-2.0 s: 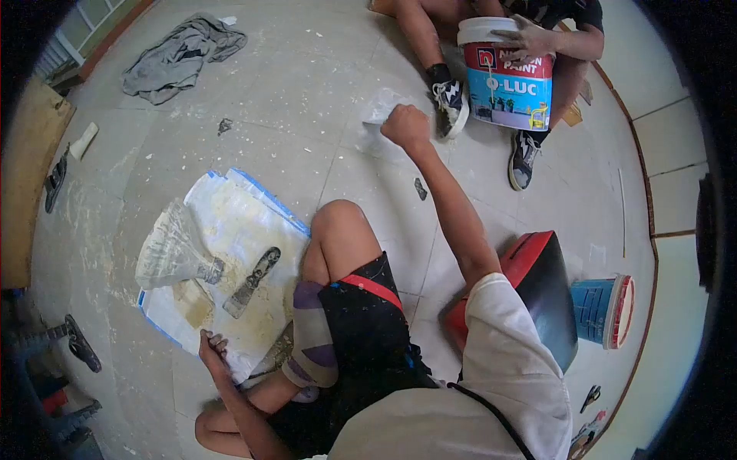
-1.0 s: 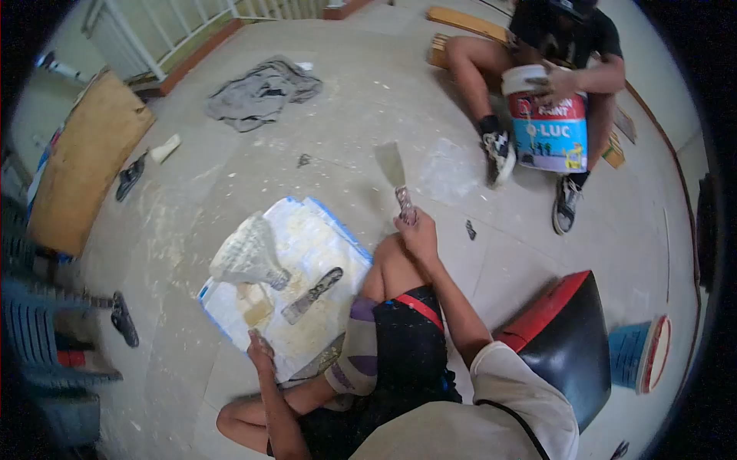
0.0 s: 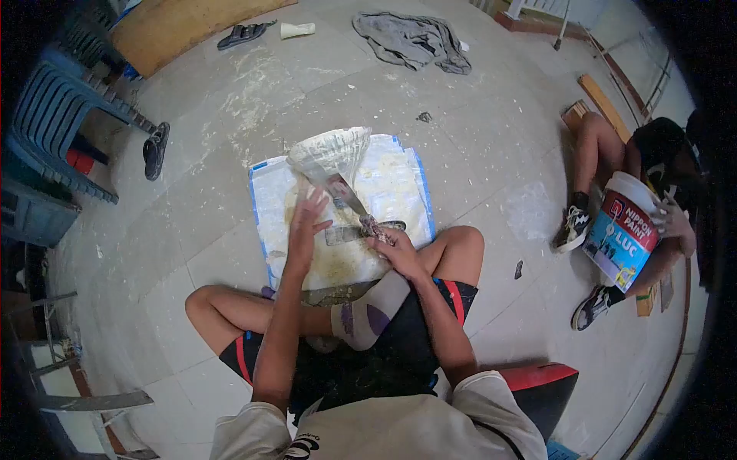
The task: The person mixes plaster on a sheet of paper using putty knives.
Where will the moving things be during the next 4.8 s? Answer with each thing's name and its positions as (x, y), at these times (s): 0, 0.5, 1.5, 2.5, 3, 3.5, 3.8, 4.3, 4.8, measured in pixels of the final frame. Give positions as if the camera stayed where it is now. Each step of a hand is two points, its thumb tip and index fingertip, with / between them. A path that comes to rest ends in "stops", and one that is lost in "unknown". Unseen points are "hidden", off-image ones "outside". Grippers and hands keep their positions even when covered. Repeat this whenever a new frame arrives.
wide putty knife with red sticker: (358, 209) (356, 216) (329, 209) (405, 210) (434, 208) (424, 206) (384, 204) (373, 206) (341, 221)
left hand: (308, 202)/(318, 192) (318, 184)/(329, 181) (308, 199)/(316, 195) (306, 247)/(315, 252) (307, 245)/(315, 253) (307, 245)/(316, 253) (307, 246)/(315, 254) (307, 246)/(316, 254) (321, 220)/(326, 221)
right hand: (371, 242)/(374, 244) (371, 246)/(369, 247) (366, 236)/(366, 224) (400, 225)/(395, 242) (415, 224)/(417, 239) (409, 223)/(411, 239) (374, 230)/(381, 230) (371, 236)/(379, 219) (357, 249)/(360, 228)

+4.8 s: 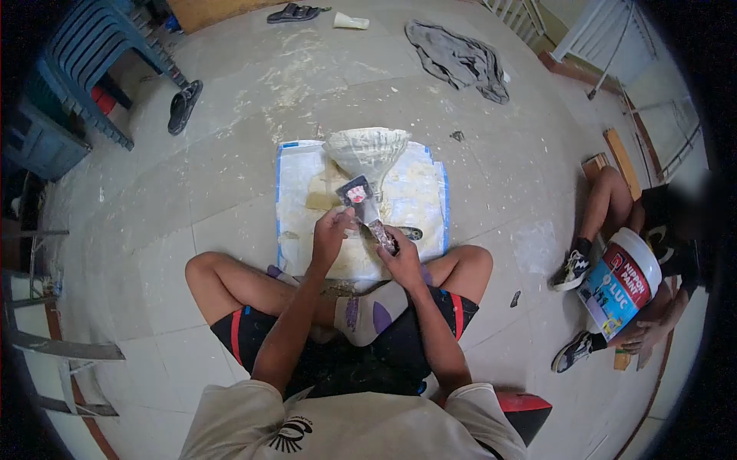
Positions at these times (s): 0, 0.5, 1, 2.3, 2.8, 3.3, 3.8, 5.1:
wide putty knife with red sticker: (368, 216) (371, 218) (371, 218) (371, 219) (362, 217) (471, 221) (410, 261) (355, 301)
left hand: (350, 211)/(353, 213) (348, 215)/(353, 213) (344, 205)/(350, 209) (344, 210)/(346, 208) (329, 204)/(333, 204) (317, 235)/(326, 240) (323, 208)/(381, 169) (346, 340)/(322, 253)
right hand: (379, 247)/(384, 227) (381, 248)/(387, 230) (380, 246)/(387, 229) (381, 246)/(387, 230) (380, 245)/(385, 229) (452, 248)/(473, 242) (398, 304)/(430, 285) (375, 350)/(379, 318)

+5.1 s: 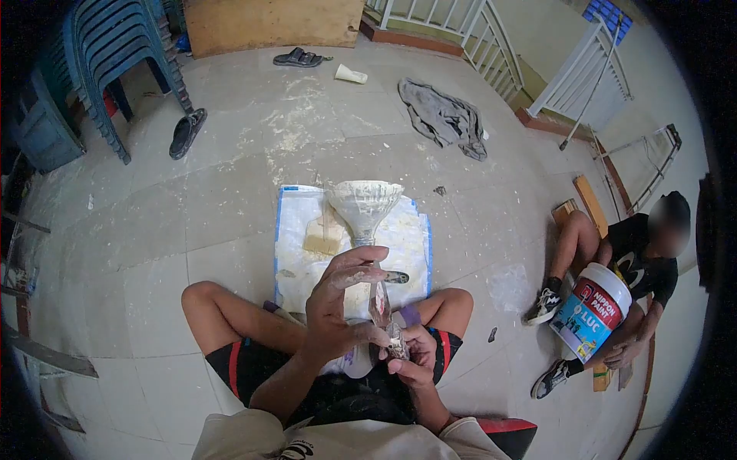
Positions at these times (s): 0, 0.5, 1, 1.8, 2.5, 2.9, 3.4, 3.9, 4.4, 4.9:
wide putty knife with red sticker: (385, 319) (392, 312) (381, 323) (372, 334) (375, 339) (377, 339) (377, 316) (379, 326) (365, 324) (274, 331)
left hand: (392, 342)/(379, 273) (342, 281)/(335, 258) (345, 276)/(377, 258) (341, 278)/(367, 262) (358, 310)/(371, 297) (359, 307)/(376, 291) (339, 294)/(354, 260) (353, 306)/(358, 278) (328, 290)/(347, 275) (235, 297)/(260, 293)
right hand: (392, 365)/(394, 338) (405, 361)/(376, 334) (403, 361)/(363, 355) (389, 366)/(348, 359) (392, 372)/(350, 367) (394, 371)/(353, 366) (375, 347)/(392, 322) (374, 356)/(397, 334) (365, 349)/(380, 326) (370, 277)/(373, 267)

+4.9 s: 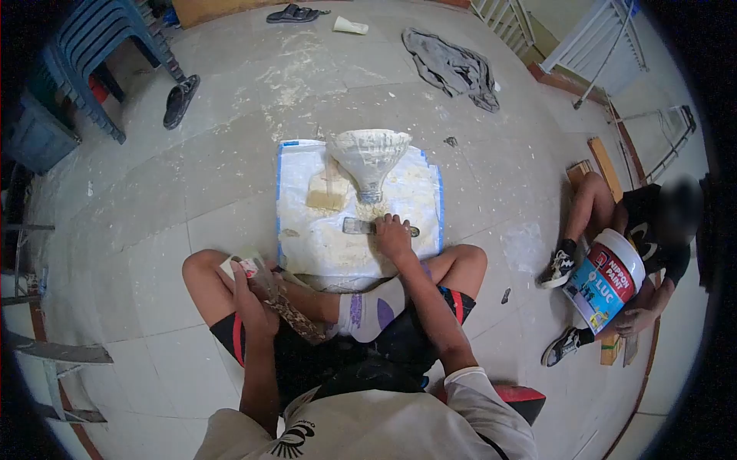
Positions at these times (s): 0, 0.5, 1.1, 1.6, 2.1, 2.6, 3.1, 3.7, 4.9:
wide putty knife with red sticker: (274, 298) (300, 287) (316, 310) (352, 246) (336, 246) (332, 253) (338, 256) (305, 246) (282, 252)
narrow putty knife with black and yellow handle: (380, 228) (374, 250) (386, 303) (384, 269) (358, 240) (346, 245) (336, 240) (313, 243) (470, 211)
left hand: (230, 265)/(257, 258) (278, 244)/(303, 239) (296, 269)/(310, 247) (306, 189)/(354, 174) (286, 194)/(326, 168) (279, 204)/(314, 181) (335, 219)/(324, 189) (321, 226)/(305, 196) (262, 232)/(284, 226)
right hand: (378, 233)/(381, 222) (385, 256)/(369, 252) (406, 323)/(373, 302) (388, 285)/(380, 265) (378, 266)/(380, 235) (367, 263)/(368, 241) (347, 292)/(362, 240) (352, 283)/(362, 255) (483, 230)/(469, 222)

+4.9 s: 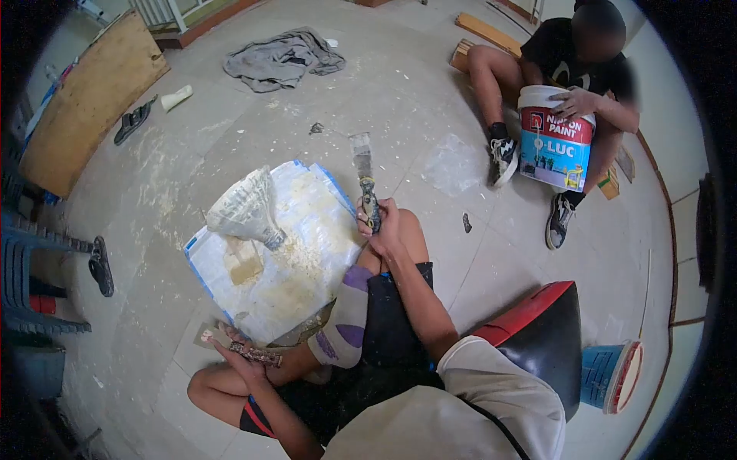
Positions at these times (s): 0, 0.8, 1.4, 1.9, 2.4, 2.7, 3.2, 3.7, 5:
wide putty knife with red sticker: (236, 344) (236, 340) (233, 318) (282, 256) (281, 259) (283, 281) (263, 302) (250, 305) (247, 316)
narrow putty knife with black and yellow handle: (366, 183) (382, 192) (379, 186) stops
left hand: (210, 341)/(222, 323) (223, 339)/(225, 330) (216, 304)/(235, 306) (260, 296)/(273, 280) (264, 301)/(271, 288) (260, 302)/(264, 292) (253, 315)/(263, 305) (258, 316)/(265, 307) (214, 321)/(214, 319)
right hand: (380, 200)/(361, 204) (368, 214)/(376, 205) (309, 277)/(305, 267) (292, 300)/(291, 293) (297, 300)/(295, 290) (293, 311)/(299, 294) (290, 320)/(294, 305) (290, 328)/(293, 311) (285, 327)/(291, 317)

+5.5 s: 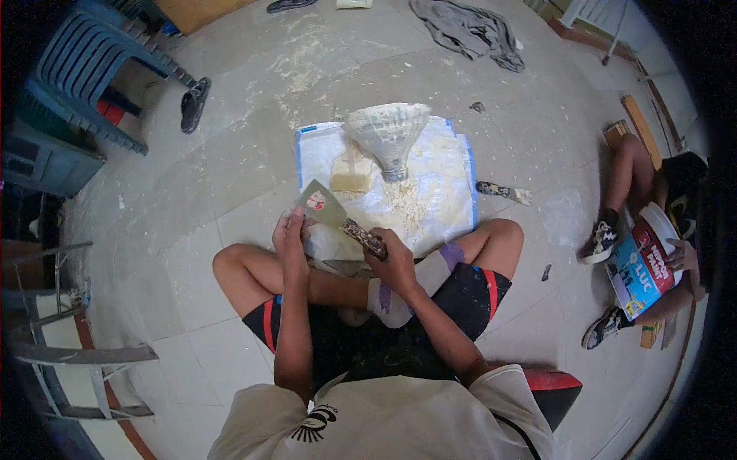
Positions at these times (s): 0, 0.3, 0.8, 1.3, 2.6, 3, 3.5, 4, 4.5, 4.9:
wide putty knife with red sticker: (342, 222) (348, 224) (324, 232) (330, 227) (333, 228) (333, 226) (335, 229) (355, 231) (357, 226) (398, 194)
narrow putty knife with black and yellow handle: (503, 192) (503, 192) (503, 192) (510, 164) (534, 189) (534, 196) (559, 196) (554, 202) stops
left hand: (297, 211)/(303, 210) (335, 228)/(341, 213) (323, 234)/(328, 225) (325, 231)/(331, 223) (331, 231)/(335, 222) (330, 231)/(333, 223) (332, 230)/(336, 223) (350, 227)/(355, 216) (327, 217)/(337, 219) (330, 214)/(345, 207)
right hand: (368, 252)/(375, 235) (369, 260)/(376, 235) (473, 189)/(474, 194) (509, 170)/(496, 170) (510, 194)/(517, 190) (515, 192)/(519, 192) (551, 195)/(553, 197) (409, 226)/(415, 213) (362, 253)/(362, 245) (383, 216)/(380, 231)

